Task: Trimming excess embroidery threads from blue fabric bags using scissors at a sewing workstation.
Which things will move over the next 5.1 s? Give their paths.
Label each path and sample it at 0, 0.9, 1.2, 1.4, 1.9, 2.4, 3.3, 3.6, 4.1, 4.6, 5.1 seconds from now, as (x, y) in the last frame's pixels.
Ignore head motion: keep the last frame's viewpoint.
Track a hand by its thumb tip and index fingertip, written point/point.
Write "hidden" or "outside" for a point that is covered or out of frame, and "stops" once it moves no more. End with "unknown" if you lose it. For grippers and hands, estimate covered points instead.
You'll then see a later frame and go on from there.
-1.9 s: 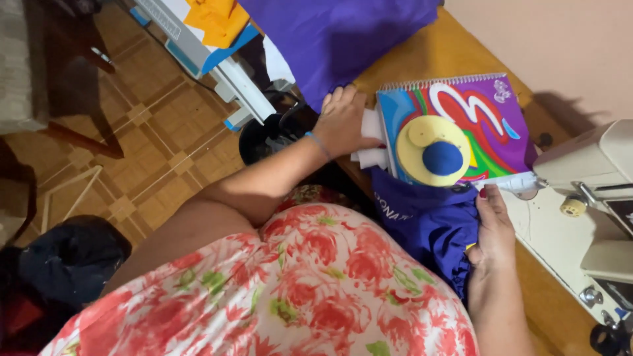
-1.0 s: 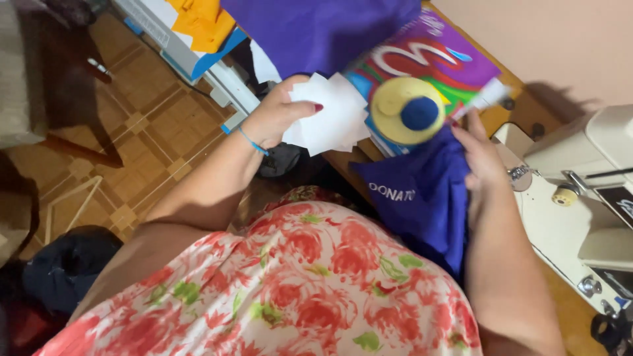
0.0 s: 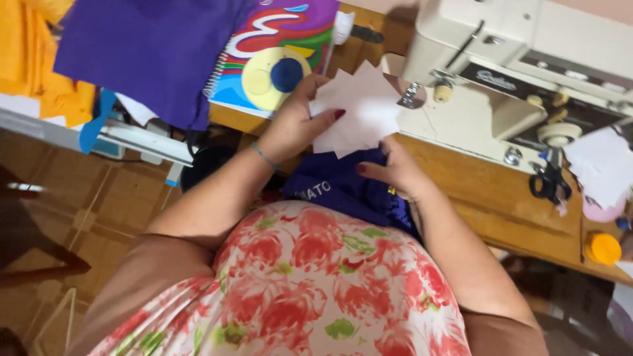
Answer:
blue fabric bag with white lettering: (351, 188) (395, 209) (397, 209) (399, 220) (388, 206) (390, 197) (389, 200) (380, 198) (390, 235) (422, 215) (409, 216)
stack of white paper squares: (356, 110) (605, 169) (587, 174) stops
single white paper square: hidden (376, 165) (390, 163) (405, 179) (601, 171) hidden hidden hidden hidden hidden hidden
left hand: (339, 109)/(333, 84) (373, 192)/(374, 183) (379, 193)/(382, 181) (390, 207)/(399, 190) (381, 182)/(386, 173) (401, 169)/(409, 138) (406, 191)/(409, 187) (394, 172)/(397, 163) (329, 195)/(330, 182) (310, 146)/(312, 130) (427, 181)/(438, 146)
right hand: (352, 167)/(360, 128) (608, 170)/(612, 172) (483, 186)/(483, 186) (406, 187)/(411, 176) outside (418, 190)/(428, 174) (448, 209)/(425, 199) (446, 251)/(422, 216) (501, 252)/(502, 240) (631, 197)/outside (452, 170)/(468, 162)

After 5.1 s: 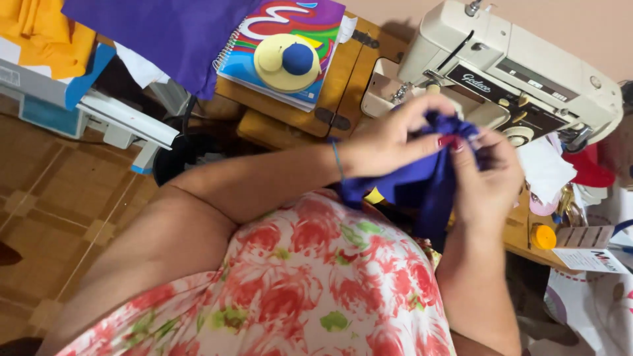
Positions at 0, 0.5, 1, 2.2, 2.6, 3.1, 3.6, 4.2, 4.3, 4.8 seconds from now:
blue fabric bag with white lettering: (420, 178) (404, 186) (400, 190) (397, 202) (395, 197) (393, 193) (395, 194) (396, 193) (395, 195) (395, 199)
left hand: (443, 141)/(454, 112) (415, 170)/(444, 143) (415, 172)/(429, 165) (407, 176)/(418, 171) (404, 171)/(413, 165) (406, 171)/(408, 164) (406, 174)/(410, 168) (403, 177)/(407, 175) stops
right hand: (456, 141)/(470, 134) (448, 164)/(445, 158) (437, 170)/(432, 158) (422, 173)/(417, 155) (415, 165)/(420, 156) (412, 182)/(429, 163) (410, 184)/(422, 179) (410, 189)/(416, 175) (404, 190)/(410, 178) (397, 197)/(404, 188)

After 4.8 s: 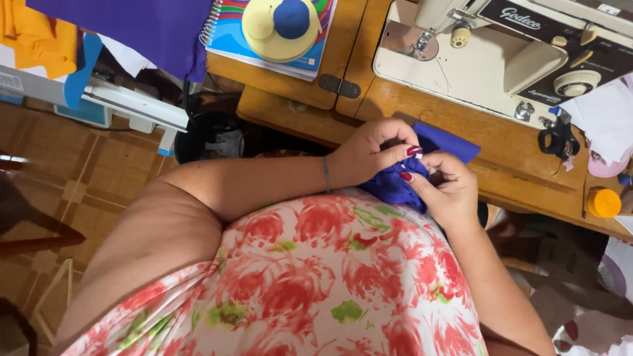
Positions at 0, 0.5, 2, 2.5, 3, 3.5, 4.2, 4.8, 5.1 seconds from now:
left hand: (414, 149)/(418, 149) (408, 165)/(412, 149) (402, 179)/(376, 178) (399, 177)/(374, 177) (395, 177)/(376, 180) (410, 178)/(393, 170) (405, 166)/(404, 166) (406, 170)/(398, 169) (401, 153)/(393, 156)
right hand: (409, 174)/(417, 163) (412, 166)/(414, 163) (428, 160)/(420, 163) (405, 173)/(411, 164) (417, 157)/(412, 162) (411, 168)/(404, 169) (419, 176)/(422, 166) (398, 190)/(397, 187) (417, 174)/(416, 171)

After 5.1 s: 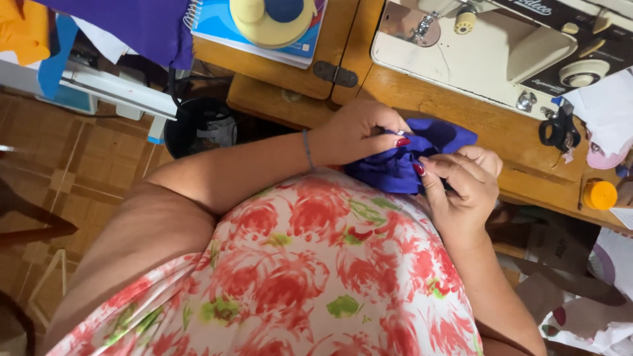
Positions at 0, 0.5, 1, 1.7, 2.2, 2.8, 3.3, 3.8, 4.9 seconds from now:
blue fabric bag with white lettering: (401, 163) (426, 155) (418, 172) (424, 169) (405, 151) (413, 164) stops
left hand: (404, 143)/(395, 146) (422, 176)/(421, 173) (408, 175)/(408, 171) (409, 179)/(408, 176) (404, 106)/(395, 112) (419, 159)/(422, 155) (409, 160)/(418, 165) (403, 166)/(400, 167) (406, 169)/(400, 167)
right hand: (420, 166)/(419, 162) (431, 159)/(434, 162) (434, 165)/(434, 148) (434, 155)/(436, 153) (429, 170)/(429, 172) (414, 168)/(422, 166) (413, 166)/(425, 167) (411, 168)/(425, 167) (416, 167)/(425, 148)

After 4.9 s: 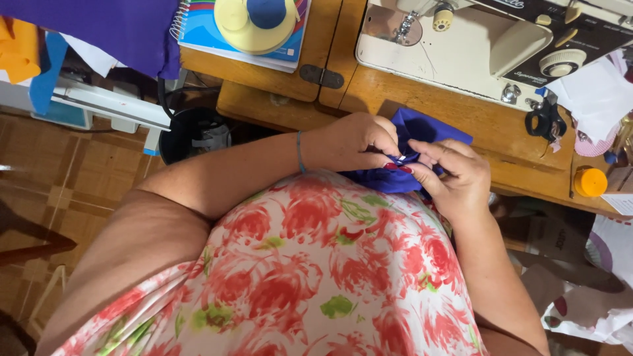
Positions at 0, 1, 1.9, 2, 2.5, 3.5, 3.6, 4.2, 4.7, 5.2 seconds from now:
blue fabric bag with white lettering: (405, 158) (402, 157) (425, 149) (428, 148) (432, 148) (427, 147) (424, 149) (400, 160) stops
left hand: (396, 166)/(390, 165) (387, 175)/(376, 164) (377, 180)/(380, 181) (374, 179)/(377, 181) (393, 152)/(398, 150) (423, 117)/(417, 116) (430, 116)/(425, 116) (418, 123)/(416, 119) (420, 124)/(417, 127) (417, 120)/(414, 128)
right hand: (406, 164)/(413, 145) (392, 168)/(398, 165) (394, 175)/(399, 171) (395, 173)/(400, 170) (582, 150)/(585, 147) outside (606, 165)/(610, 165) (439, 144)/(439, 143) stops

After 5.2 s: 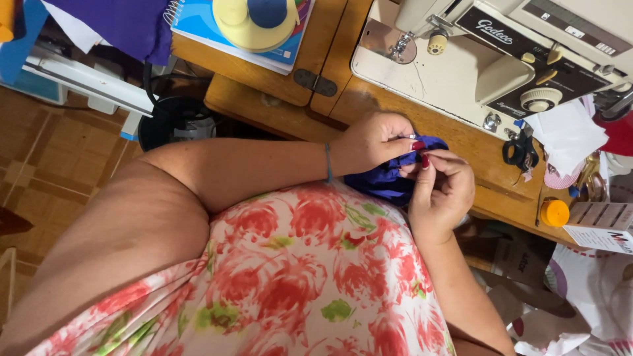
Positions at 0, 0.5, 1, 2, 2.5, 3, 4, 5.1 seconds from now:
blue fabric bag with white lettering: (394, 176) (392, 177) (390, 177) (389, 174) (388, 172) (391, 174) (401, 176) (410, 163)
left hand: (411, 137)/(407, 145) (413, 142)/(417, 142) (410, 145)/(414, 144) (407, 150)/(422, 137) (404, 150)/(420, 143) (396, 152)/(411, 152) (423, 142)/(421, 137) (372, 108)/(367, 113)
right hand: (431, 160)/(431, 160) (417, 156)/(422, 159) (423, 155)/(424, 159) (429, 153)/(424, 153) (423, 156)/(422, 156) (416, 166)/(427, 139) (442, 190)/(456, 167) (472, 146)/(482, 146)

